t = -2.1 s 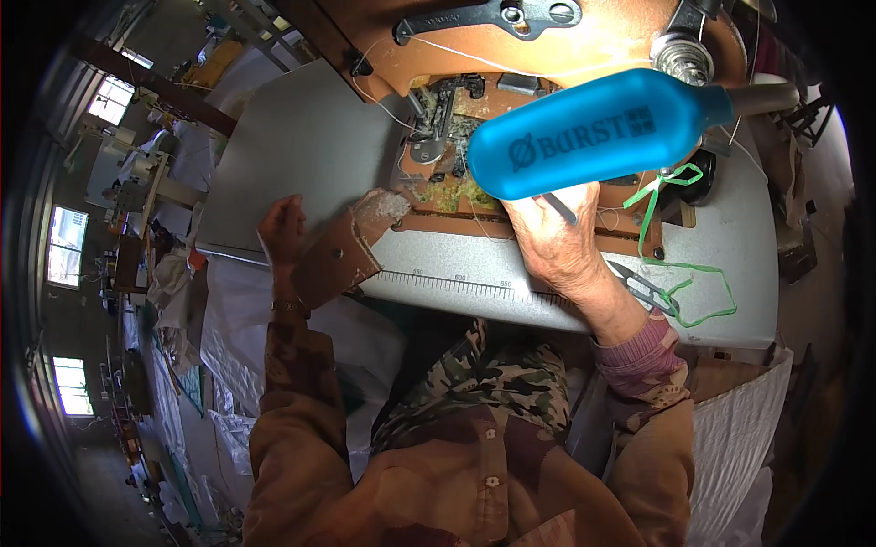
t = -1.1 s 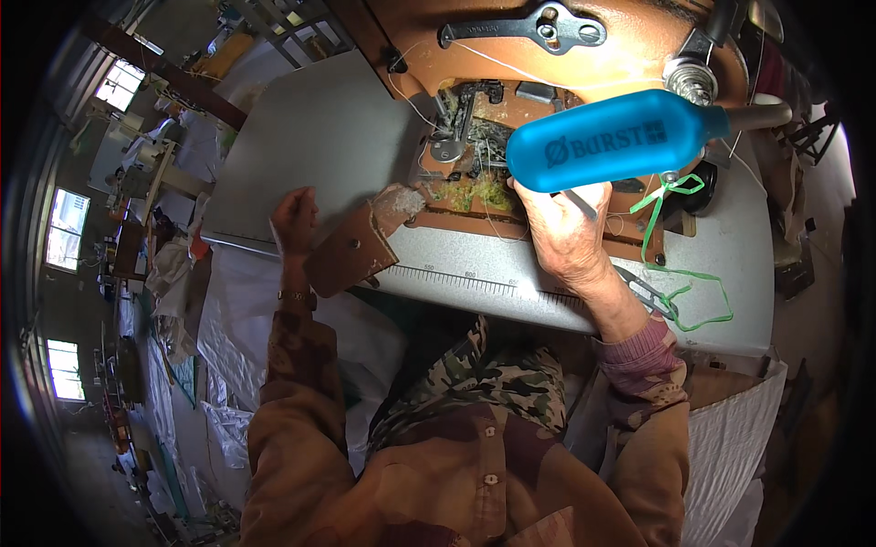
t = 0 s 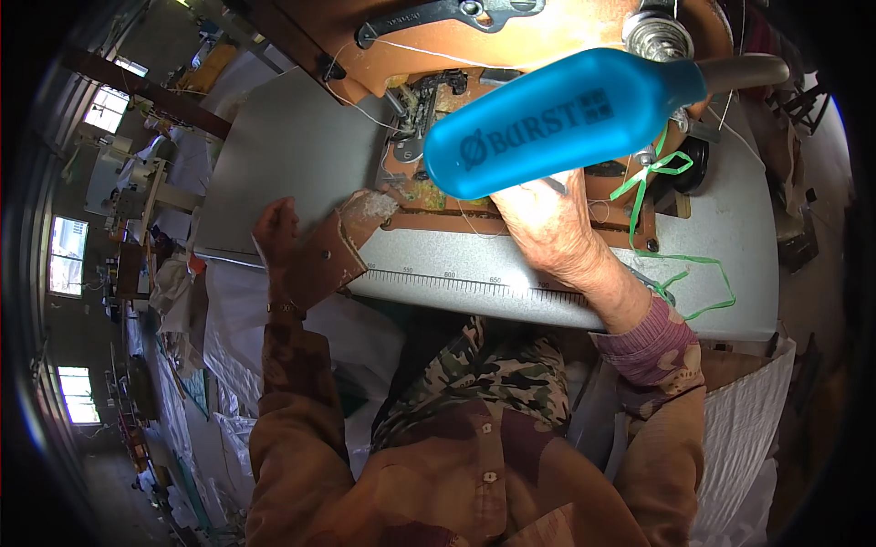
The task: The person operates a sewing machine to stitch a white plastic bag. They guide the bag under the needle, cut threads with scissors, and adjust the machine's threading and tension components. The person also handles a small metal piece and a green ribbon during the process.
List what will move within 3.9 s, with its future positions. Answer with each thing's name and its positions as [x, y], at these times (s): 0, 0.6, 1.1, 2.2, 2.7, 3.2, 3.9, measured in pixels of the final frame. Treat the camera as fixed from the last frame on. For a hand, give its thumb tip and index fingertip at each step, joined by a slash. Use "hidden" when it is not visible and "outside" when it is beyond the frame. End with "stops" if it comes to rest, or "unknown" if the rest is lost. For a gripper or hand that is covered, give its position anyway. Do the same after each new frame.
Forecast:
metal tweezers: [547, 183] hidden hidden hidden hidden hidden [500, 163]

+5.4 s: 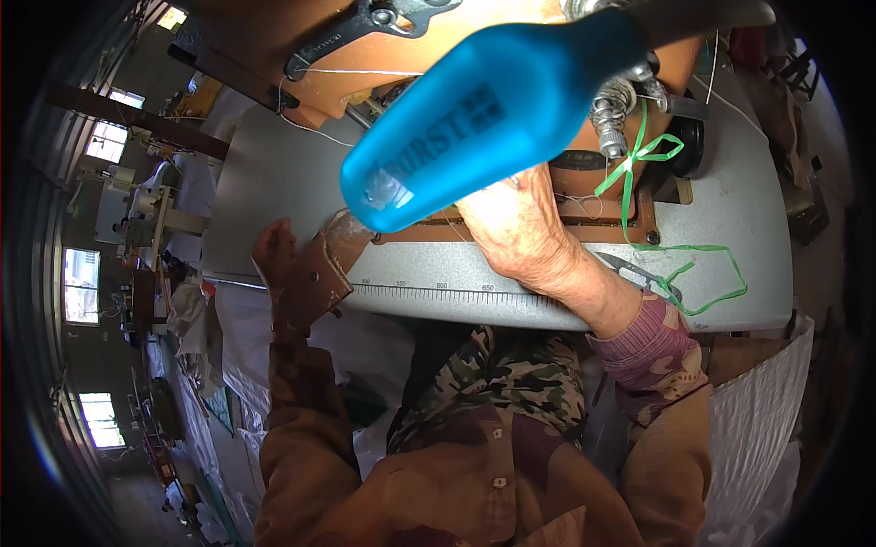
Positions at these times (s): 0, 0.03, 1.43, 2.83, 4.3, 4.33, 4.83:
metal tweezers: hidden hidden hidden [513, 215] [607, 337] [623, 356] [552, 222]
white sewing thread: hidden hidden hidden hidden [540, 199] [542, 201] [520, 199]
left hand: [287, 225]/[289, 226] [286, 224]/[288, 224] [292, 228]/[291, 223] [290, 218]/[293, 218] [449, 161]/[451, 149] [444, 161]/[446, 149] [456, 165]/[456, 154]
right hand: [455, 172]/[451, 159] [455, 173]/[451, 159] [448, 173]/[447, 157] [477, 183]/[465, 156] [569, 307]/[582, 290] [580, 321]/[594, 307] [573, 229]/[572, 198]

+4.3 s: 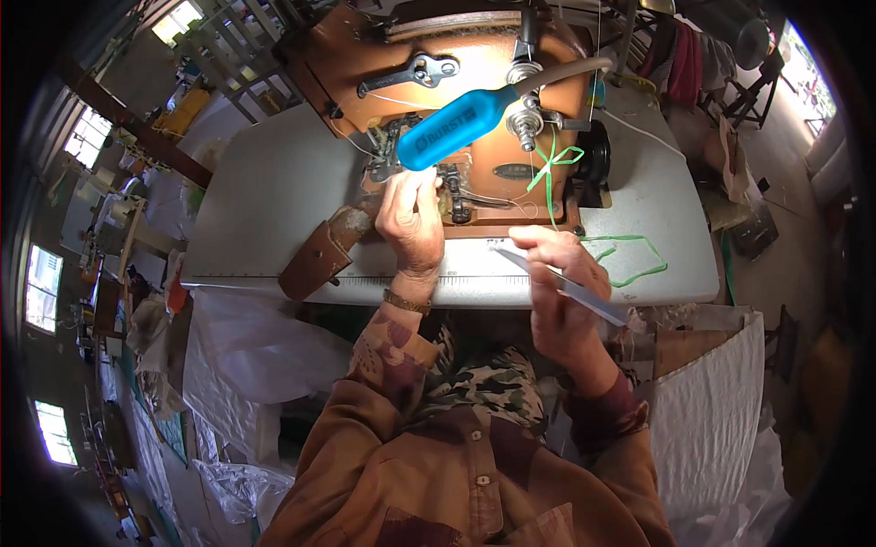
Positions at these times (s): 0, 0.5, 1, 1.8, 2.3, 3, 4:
metal tweezers: [558, 283] [503, 222] [513, 223] [607, 255] [681, 263] hidden [562, 280]
white sewing thread: [495, 206] [479, 205] [479, 205] [526, 209] [554, 205] [516, 212] [523, 219]
left hand: [426, 176]/[429, 167] [435, 179]/[436, 170] [441, 180]/[436, 170] [465, 198]/[468, 180] [467, 194]/[469, 178] [467, 195]/[466, 182] [459, 168]/[461, 159]
right hand: [524, 261]/[532, 250] [519, 227]/[517, 203] [532, 221]/[535, 219] [586, 235]/[595, 243] [660, 222]/[654, 231] [597, 264]/[623, 231] [561, 255]/[570, 249]

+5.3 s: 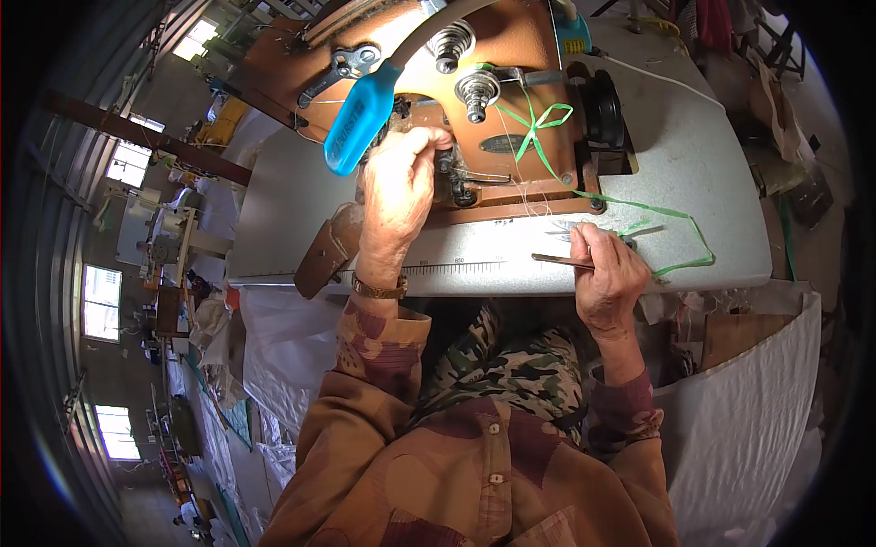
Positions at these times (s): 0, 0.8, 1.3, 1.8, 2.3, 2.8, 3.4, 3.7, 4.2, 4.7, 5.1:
left hand: [428, 146]/[440, 134] [394, 163]/[413, 125] [403, 175]/[417, 137] [419, 170]/[431, 131] [456, 176]/[452, 160] [433, 152]/[428, 144] [445, 158]/[440, 154] [441, 161]/[439, 154] [443, 153]/[432, 156] [443, 145]/[445, 140] [416, 142]/[429, 134]

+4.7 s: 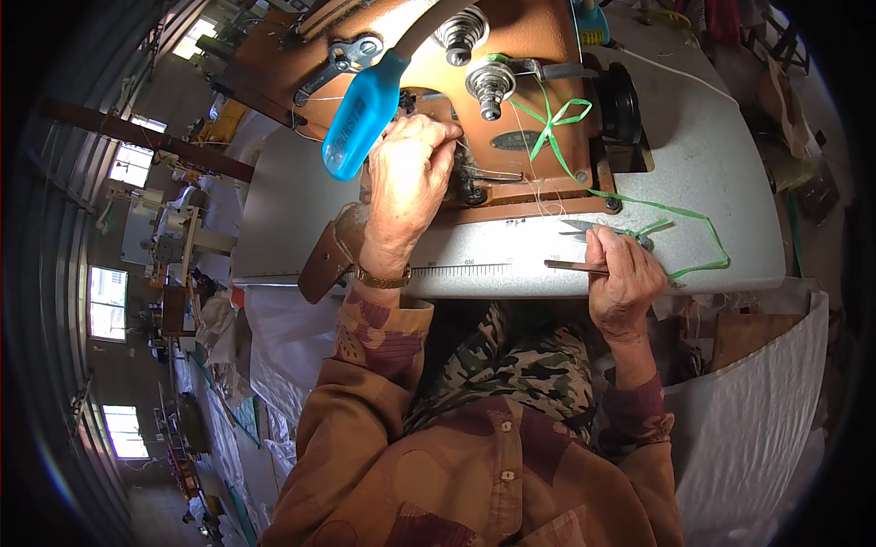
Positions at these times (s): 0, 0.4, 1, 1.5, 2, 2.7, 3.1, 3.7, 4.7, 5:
metal tweezers: [580, 267] [584, 264] [583, 265] [582, 265] [582, 265] [582, 265] [583, 267] [591, 254] [604, 227] [603, 229]
left hand: [451, 141]/[453, 136] [422, 138]/[436, 130] [417, 153]/[437, 134] [419, 152]/[430, 141] [426, 156]/[441, 147] [429, 157]/[452, 136] [434, 156]/[454, 139] [473, 332]/[471, 325] [323, 308]/[300, 287] [316, 266]/[333, 240]
right hand: [589, 235]/[600, 226] [590, 231]/[600, 226] [590, 232]/[600, 227] [590, 233]/[600, 227] [591, 234]/[600, 226] [590, 232]/[600, 226] [590, 233]/[599, 225] [596, 227]/[604, 222] [608, 210]/[617, 217] [610, 212]/[618, 220]

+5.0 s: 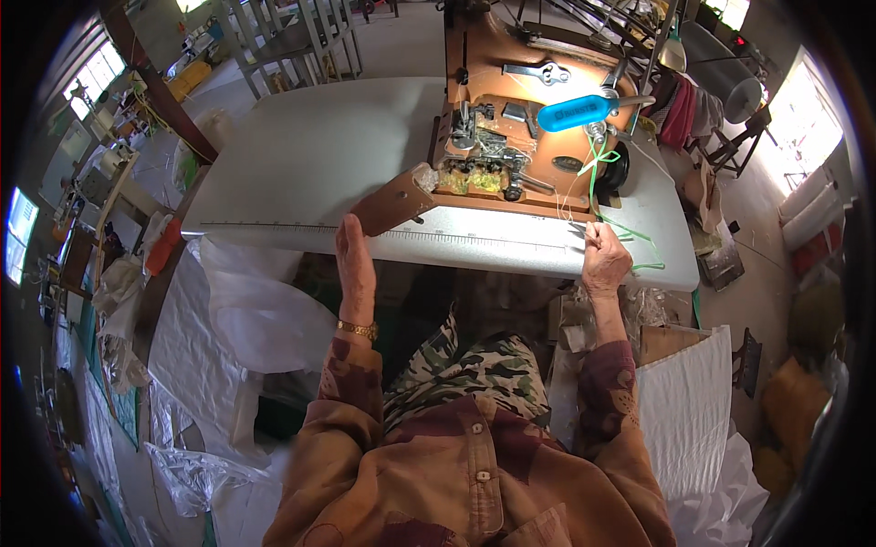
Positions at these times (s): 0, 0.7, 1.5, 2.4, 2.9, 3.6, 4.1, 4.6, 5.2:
metal tweezers: [586, 239] [588, 240] [581, 237] [583, 241] [582, 240] [519, 281] [506, 316] [492, 261] [526, 134]
brown hinged sewing machine cover: [393, 201] [417, 212] [489, 174] [485, 162] stops
left hand: [350, 212]/[357, 200] [378, 234]/[389, 219] [575, 275]/[539, 212] [497, 162]/[479, 130] [422, 120]/[417, 123] [513, 298]/[520, 277] [467, 328]/[467, 322] [493, 297]/[514, 293] [377, 202]/[377, 195]
right hand: [593, 229]/[597, 234] [591, 226]/[595, 233] [588, 230]/[592, 232] [588, 228]/[591, 233] [586, 230]/[589, 232] [525, 282]/[532, 280] [529, 317]/[539, 298] [499, 308]/[489, 307] [533, 136]/[530, 153]

